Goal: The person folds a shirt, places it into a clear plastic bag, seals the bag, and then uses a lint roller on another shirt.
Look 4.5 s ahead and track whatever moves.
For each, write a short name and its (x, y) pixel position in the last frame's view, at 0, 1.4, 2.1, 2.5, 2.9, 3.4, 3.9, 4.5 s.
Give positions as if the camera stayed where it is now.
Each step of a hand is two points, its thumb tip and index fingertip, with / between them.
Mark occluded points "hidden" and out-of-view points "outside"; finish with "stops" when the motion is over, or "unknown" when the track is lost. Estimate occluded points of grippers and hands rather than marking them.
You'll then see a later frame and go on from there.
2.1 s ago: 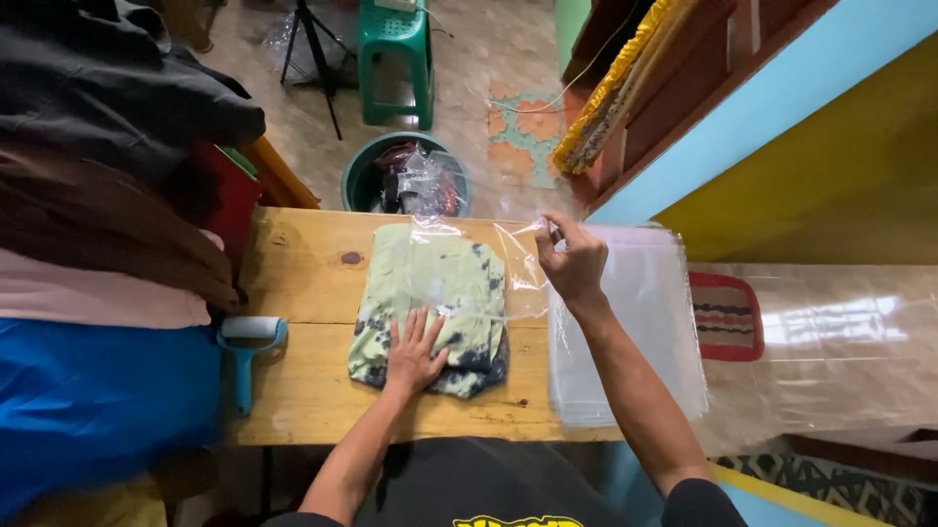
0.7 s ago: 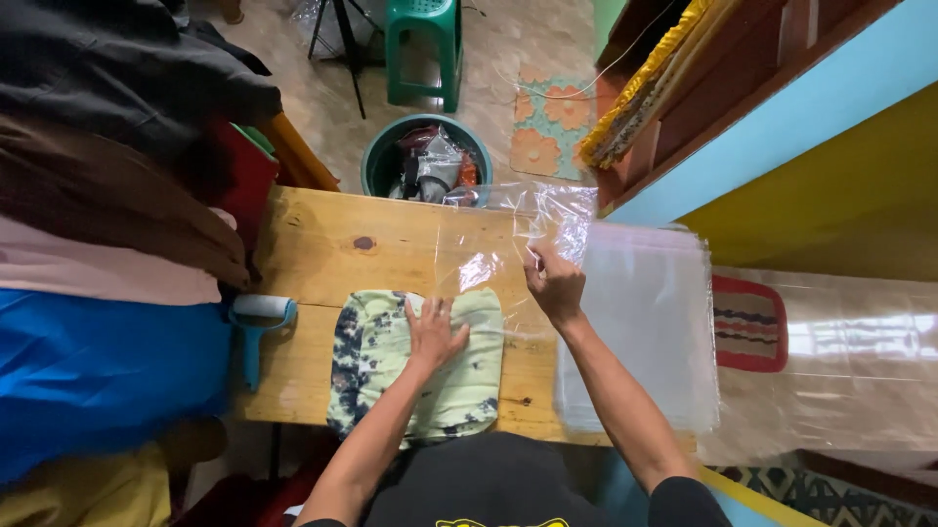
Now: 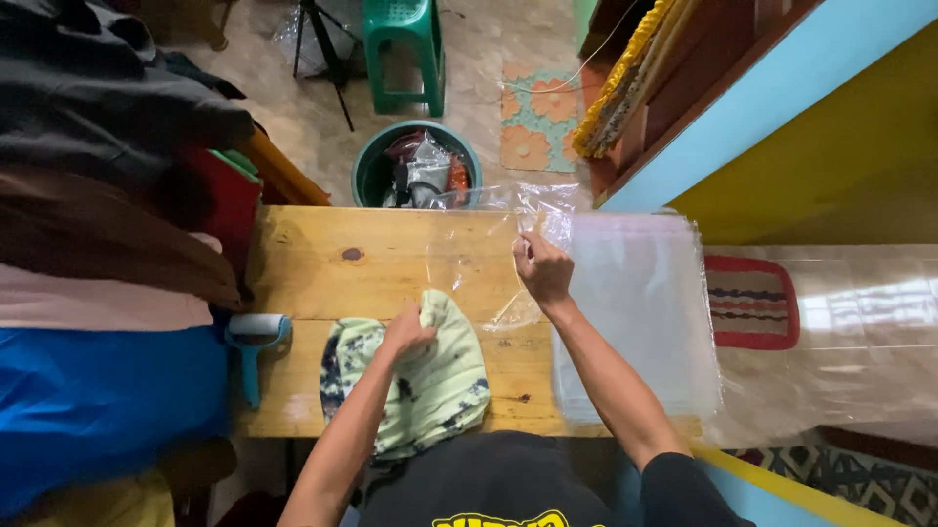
light green and black tie-dye shirt: (407, 375) (397, 350) (413, 347) (429, 339) (425, 346) (449, 350) (437, 362) (441, 374)
clear plastic bag: (498, 258) (498, 267) (489, 275) (484, 275) (465, 272) (457, 283) (434, 294) (443, 309)
left hand: (438, 333)/(426, 317) (475, 370)/(471, 345) (450, 307)/(443, 293) (409, 284)/(393, 256) (395, 297)/(390, 297) (417, 325)/(397, 310) (385, 343)/(379, 360) (401, 367)/(383, 378)
right hand: (522, 240)/(520, 238) (504, 341)/(502, 323) (498, 340)/(504, 326) (487, 329)/(502, 333) (485, 334)/(493, 321) (510, 301)/(515, 299) (494, 334)/(476, 338) (498, 364)/(489, 359)

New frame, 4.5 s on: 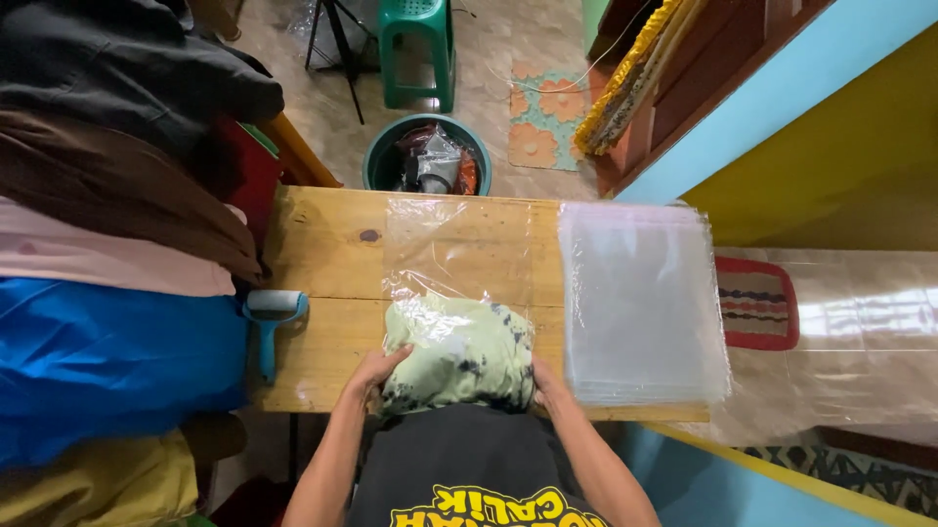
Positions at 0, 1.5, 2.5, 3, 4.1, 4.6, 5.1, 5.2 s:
light green and black tie-dye shirt: (457, 353) (467, 305) (470, 299) (475, 294) (480, 289) (477, 276) (465, 274) (464, 273)
clear plastic bag: (459, 290) (473, 266) (481, 263) (483, 261) (483, 269) (483, 262) (461, 270) (459, 274)
left hand: (418, 345)/(398, 357) (499, 350)/(442, 311) (471, 311)/(436, 291) (474, 306)/(446, 277) (475, 317)/(458, 284) (467, 314)/(458, 286) (457, 308)/(443, 270) (463, 299)/(442, 270)
right hand: (513, 346)/(503, 341) (495, 300)/(488, 309) (492, 314)/(498, 310) (498, 325)/(507, 323) (503, 341)/(531, 318) (443, 297)/(441, 291) (486, 346)/(514, 294) (487, 342)/(519, 297)

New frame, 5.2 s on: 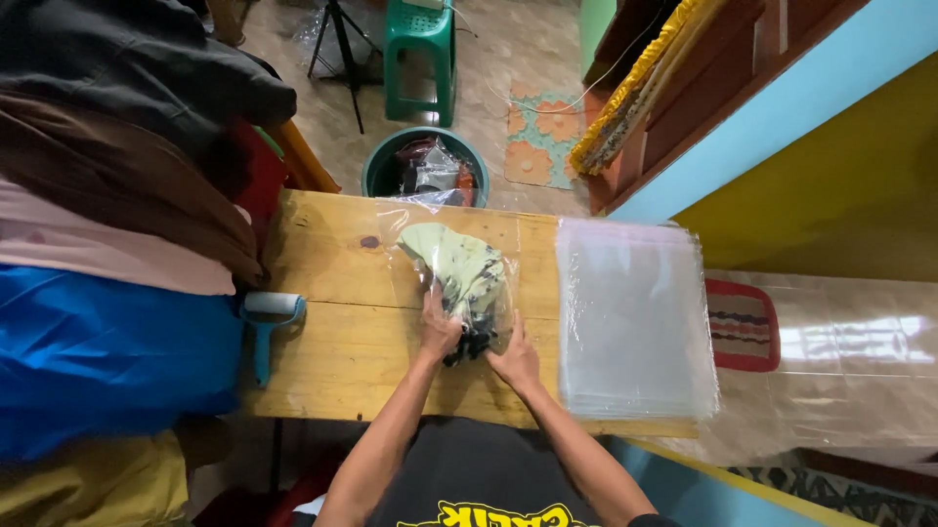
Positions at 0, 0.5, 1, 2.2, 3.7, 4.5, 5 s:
light green and black tie-dye shirt: (462, 284) (464, 278) (480, 281) (471, 285) (444, 297) (435, 299) (443, 298)
clear plastic bag: (457, 284) (464, 287) (479, 288) (466, 291) (449, 311) (437, 311) (450, 309)
left hand: (460, 309)/(440, 280) (459, 304)/(444, 272) (472, 321)/(447, 289) (470, 306)/(439, 294) (400, 310)/(379, 308) (484, 369)/(476, 316) (490, 368)/(499, 334)
right hand: (483, 352)/(515, 309) (495, 374)/(493, 356) (442, 338)/(440, 289) (512, 372)/(507, 355) (505, 390)/(501, 376) (491, 369)/(491, 372) (492, 381)/(493, 377)

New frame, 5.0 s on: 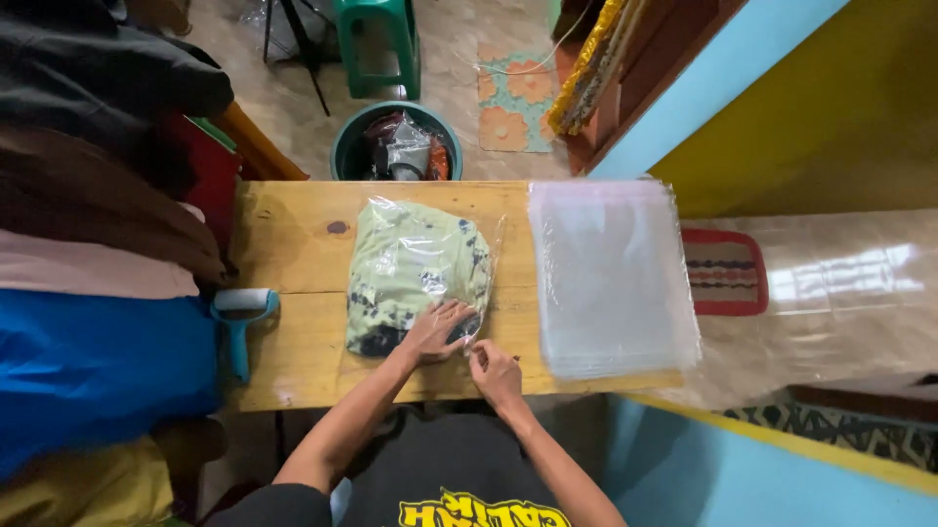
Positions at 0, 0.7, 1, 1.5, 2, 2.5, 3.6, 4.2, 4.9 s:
light green and black tie-dye shirt: (418, 278) (420, 284) (420, 284) (420, 284) (419, 284) (426, 223) (435, 281) stops
clear plastic bag: (424, 288) (424, 294) (421, 292) (423, 292) (421, 294) (427, 224) (437, 295) stops
left hand: (471, 343)/(476, 308) (343, 334)/(339, 348) (346, 331)/(355, 352) (336, 344)/(335, 348) (343, 328)/(343, 330) (323, 205)/(327, 215) (371, 339)/(371, 343) (371, 310)/(337, 291) (418, 259)/(412, 230)
right hand: (472, 356)/(473, 352) (471, 341)/(474, 351) (479, 356)/(478, 357) (478, 358)/(478, 356) (480, 351)/(480, 353) (529, 208)/(524, 218) (499, 310)/(501, 314) (477, 286)/(506, 270) (460, 248)/(482, 223)

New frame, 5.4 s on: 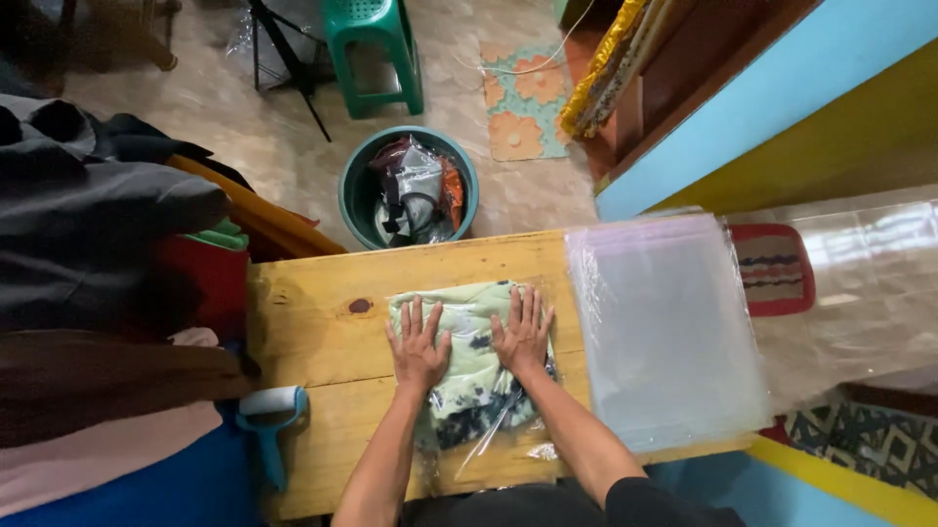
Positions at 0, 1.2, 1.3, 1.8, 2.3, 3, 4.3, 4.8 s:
left hand: (447, 334)/(441, 305) (461, 317)/(448, 289) (461, 319)/(448, 290) (474, 400)/(435, 371) (461, 414)/(432, 376) (422, 434)/(401, 405) (408, 455)/(415, 466) (394, 441)/(397, 464)
right hand: (492, 317)/(515, 286) (472, 324)/(480, 290) (472, 325)/(479, 291) (486, 392)/(485, 361) (485, 393)/(487, 358) (534, 416)/(559, 379) (562, 408)/(559, 417) (561, 399)/(563, 418)

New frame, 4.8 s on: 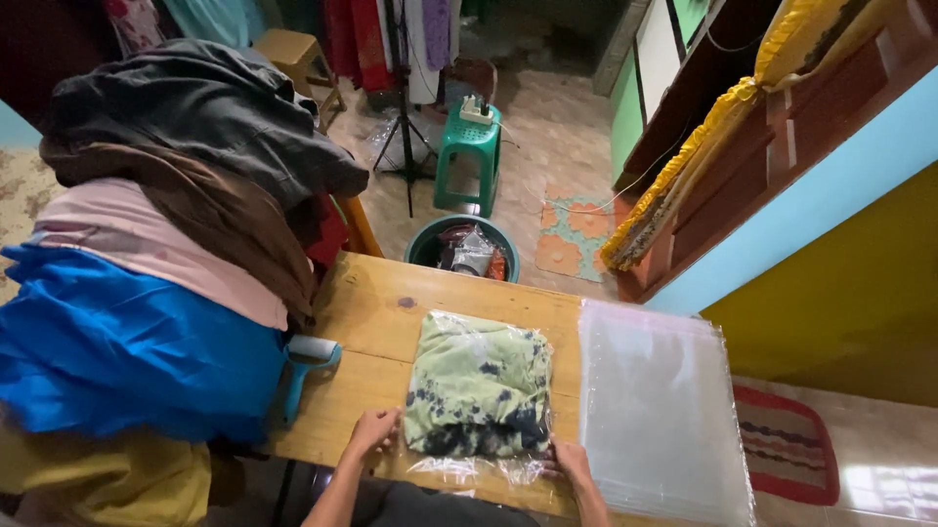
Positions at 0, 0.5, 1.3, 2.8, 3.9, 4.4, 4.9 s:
light green and black tie-dye shirt: (479, 385) (479, 393) (478, 396) (484, 309) (488, 255) (476, 354) (475, 363)
clear plastic bag: (478, 398) (478, 406) (477, 407) (486, 310) (493, 248) (475, 379) (473, 388)
left hand: (398, 409)/(394, 427) (403, 386)/(399, 408) (408, 367)/(408, 376) (407, 252)/(410, 266) (407, 188)/(399, 199) (404, 410)/(402, 412) (406, 401)/(403, 409)
right hand: (549, 433)/(546, 451) (553, 416)/(549, 441) (552, 410)/(550, 414) (582, 302)/(583, 319) (597, 216)/(599, 235) (538, 420)/(543, 426) (532, 409)/(536, 417)

